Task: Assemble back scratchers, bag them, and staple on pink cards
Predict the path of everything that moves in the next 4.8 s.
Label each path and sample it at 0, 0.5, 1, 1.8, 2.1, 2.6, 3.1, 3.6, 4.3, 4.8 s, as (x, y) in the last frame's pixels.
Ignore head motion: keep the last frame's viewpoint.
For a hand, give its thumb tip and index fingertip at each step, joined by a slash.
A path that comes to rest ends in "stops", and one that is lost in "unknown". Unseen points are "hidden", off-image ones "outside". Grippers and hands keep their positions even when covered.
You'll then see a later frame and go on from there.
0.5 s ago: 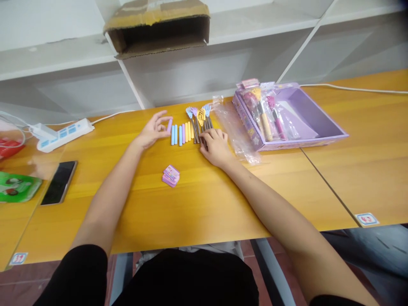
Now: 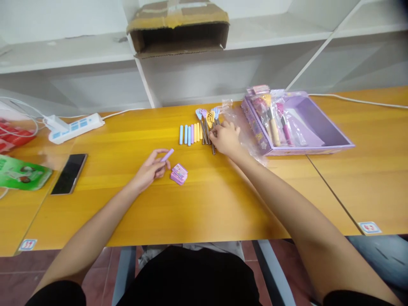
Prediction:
purple handle grip: (167, 156) (169, 171) (176, 173) (178, 184) (178, 185) (179, 186) (171, 183) (173, 183) (165, 175) (170, 177)
purple-claw telescopic back scratcher: (207, 127) (207, 127) (219, 146) (213, 169) (213, 169) (212, 170) (206, 170) (201, 172) (193, 166) (193, 171)
left hand: (167, 163)/(169, 154) (170, 188)/(170, 186) (173, 199)/(176, 197) (168, 211)/(173, 211) (166, 211)/(173, 213) (166, 212)/(173, 213) (172, 185)/(178, 181) (174, 187)/(180, 182) (166, 177)/(165, 175) (168, 180)/(168, 179)
right hand: (210, 132)/(212, 135) (205, 132)/(210, 133) (209, 144)/(211, 148) (210, 161)/(210, 172) (211, 160)/(209, 170) (210, 162)/(209, 172) (203, 165)/(205, 171) (193, 174)/(195, 177) (210, 165)/(210, 152) (213, 168)/(201, 167)

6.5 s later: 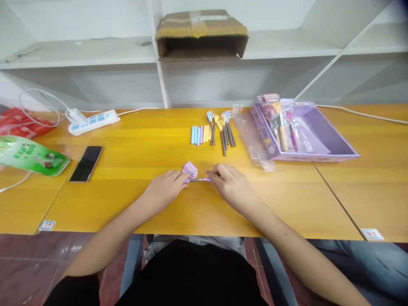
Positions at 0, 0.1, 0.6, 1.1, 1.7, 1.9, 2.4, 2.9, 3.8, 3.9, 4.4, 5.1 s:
purple handle grip: (184, 180) (180, 182) (159, 190) (137, 197) (160, 212) (186, 212) (191, 203) (189, 203) (187, 204) (177, 202) (144, 200) (146, 198)
purple-claw telescopic back scratcher: (203, 179) (205, 186) (226, 194) (230, 200) (227, 209) (221, 209) (215, 203) (216, 202) (216, 206) (219, 202) (243, 204) (240, 201)
left hand: (185, 185)/(189, 178) (187, 191)/(196, 183) (146, 199)/(162, 193) (139, 201)/(142, 196) (156, 215)/(160, 209) (181, 215)/(185, 210) (191, 205)/(194, 203) (193, 206)/(189, 204) (181, 208)/(197, 202) (173, 205)/(189, 199) (144, 200)/(157, 196) (151, 199)/(155, 197)
right hand: (212, 178)/(208, 174) (212, 184)/(209, 181) (297, 189)/(287, 185) (307, 203)/(304, 199) (286, 212)/(276, 204) (251, 213)/(236, 203) (227, 206)/(218, 200) (226, 204)/(226, 206) (231, 208)/(232, 212) (243, 204)/(243, 206) (324, 213)/(319, 212) (321, 207)/(316, 209)

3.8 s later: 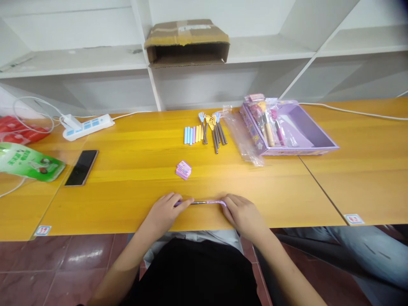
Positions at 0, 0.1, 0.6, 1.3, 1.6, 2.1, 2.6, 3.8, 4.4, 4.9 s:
purple handle grip: (182, 202) (173, 200) (140, 200) (142, 199) (142, 199) hidden hidden hidden (135, 195) (134, 196)
purple-claw telescopic back scratcher: (210, 202) (213, 198) (235, 199) (233, 196) (233, 196) (228, 200) (205, 210) (208, 197) (226, 189) (225, 190)
left hand: (177, 206)/(191, 199) (169, 203)/(184, 197) (140, 200)/(153, 195) (147, 199)/(151, 197) (147, 199)/(151, 197) (166, 208)/(171, 206) (180, 208)/(187, 207) (172, 203)/(181, 200) (139, 196)/(144, 194) (140, 195)/(143, 193)
right hand: (224, 203)/(225, 207) (235, 199)/(235, 201) (311, 203)/(308, 203) (308, 198)/(304, 200) (308, 197)/(303, 199) (278, 199)/(276, 203) (220, 210)/(222, 216) (229, 198)/(231, 201) (297, 192)/(295, 195) (297, 191)/(293, 192)

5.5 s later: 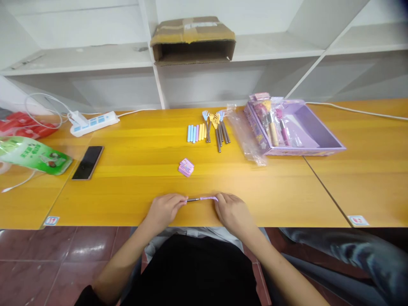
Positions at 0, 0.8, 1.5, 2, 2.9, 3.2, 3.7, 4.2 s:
purple handle grip: (154, 175) (175, 157) (177, 162) (184, 166) hidden hidden hidden hidden
purple-claw telescopic back scratcher: (203, 199) (188, 142) (192, 143) (199, 147) (196, 150) (187, 162) (187, 160) (182, 163)
clear plastic sleeve bag: hidden (240, 126) (249, 121) (148, 141) (140, 146) (140, 145) (146, 144) (151, 144)
left hand: (186, 202)/(189, 201) (176, 156)/(177, 152) (179, 163)/(183, 158) (191, 175)/(194, 174) (170, 152)/(170, 150) (168, 150)/(166, 146) (170, 150)/(167, 148) (181, 159)/(179, 159)
right hand: (218, 199)/(218, 204) (242, 136)/(242, 137) (251, 135)/(250, 137) (196, 174)/(192, 170) (205, 159)/(196, 153) (198, 168)/(189, 163) (197, 167)/(188, 161) (193, 173)/(192, 151)

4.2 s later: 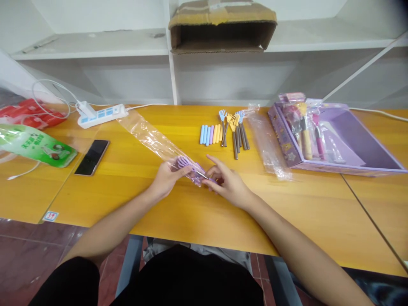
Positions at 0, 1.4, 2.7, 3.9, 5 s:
purple handle grip: hidden (183, 167) (197, 182) (201, 188) (185, 257)
purple-claw telescopic back scratcher: (193, 169) (170, 143) (176, 150) (182, 153) (195, 222)
clear plastic sleeve bag: (158, 144) (172, 150) (175, 151) (180, 153) (193, 230)
left hand: (191, 165)/(189, 164) (195, 175)/(195, 174) (204, 191)/(202, 186) (203, 192)/(202, 184) (202, 187)/(191, 197)
right hand: (204, 182)/(204, 156) (203, 202)/(201, 174) (204, 182)/(211, 186) (204, 189)/(205, 189) (206, 178)/(202, 173)

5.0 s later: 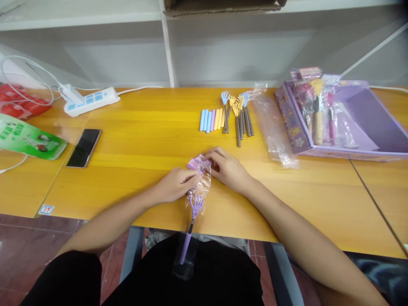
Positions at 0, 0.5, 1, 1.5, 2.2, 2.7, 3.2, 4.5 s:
pink header card: (200, 162) (218, 149) (203, 167) (203, 170) (204, 174) (205, 176) (205, 183) (205, 185)
left hand: (202, 178)/(190, 188) (202, 178)/(196, 186) (204, 184)/(202, 187) (203, 184)/(206, 179) (205, 184)/(207, 181) (204, 181)/(204, 164) (202, 181)/(202, 178) (205, 187)/(202, 183)
right hand: (205, 167)/(202, 162) (218, 152)/(219, 158) (206, 169)/(205, 168) (207, 172)/(205, 168) (206, 181)/(202, 170) (209, 168)/(213, 175) (210, 168)/(215, 175) (207, 190)/(217, 191)

